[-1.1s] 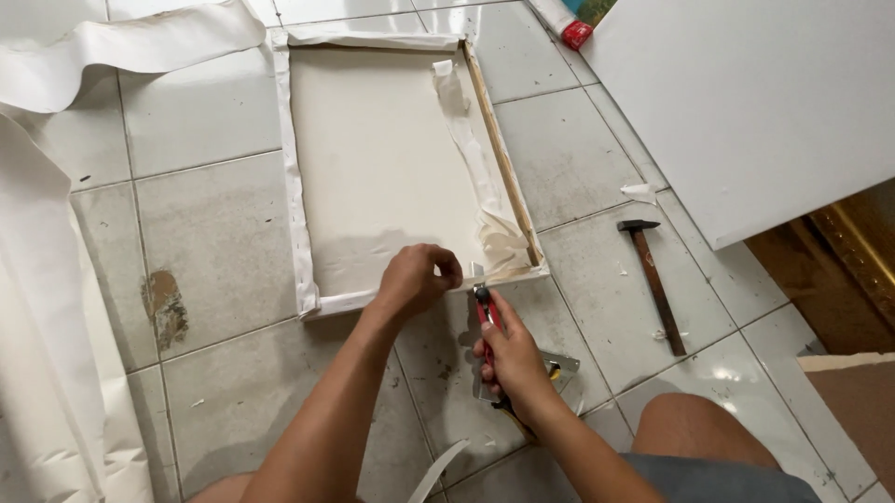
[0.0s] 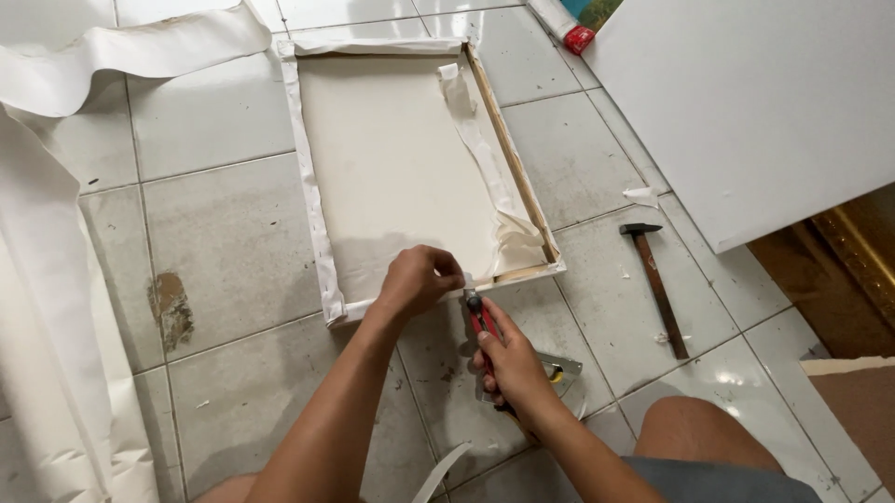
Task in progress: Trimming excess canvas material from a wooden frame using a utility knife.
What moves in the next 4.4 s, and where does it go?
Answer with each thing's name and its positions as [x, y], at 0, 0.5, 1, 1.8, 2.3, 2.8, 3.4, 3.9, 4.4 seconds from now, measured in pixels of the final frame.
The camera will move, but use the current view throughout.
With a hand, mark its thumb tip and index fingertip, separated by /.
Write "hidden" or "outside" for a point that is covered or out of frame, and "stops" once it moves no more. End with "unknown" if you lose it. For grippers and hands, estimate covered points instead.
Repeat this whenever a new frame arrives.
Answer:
canvas on wooden frame: [411, 175] [413, 174] [416, 173] [424, 164] [424, 163] [425, 157] [428, 157] [433, 155] [436, 151]
red utility knife: [481, 317] [488, 312] [472, 321] [480, 306] [474, 310] [463, 314] [462, 313] [477, 305] [475, 307]
left hand: [462, 281]/[461, 282] [468, 283]/[470, 280] [461, 271]/[460, 270] [466, 274]/[468, 271] [450, 279]/[449, 277] [461, 267]/[461, 266] [432, 282]/[427, 278] [436, 290]/[439, 282] [452, 274]/[456, 274]
right hand: [485, 333]/[485, 296] [490, 326]/[494, 297] [475, 336]/[477, 305] [481, 320]/[486, 292] [477, 325]/[480, 294] [462, 332]/[467, 299] [466, 328]/[467, 294] [479, 319]/[482, 288] [478, 322]/[481, 291]

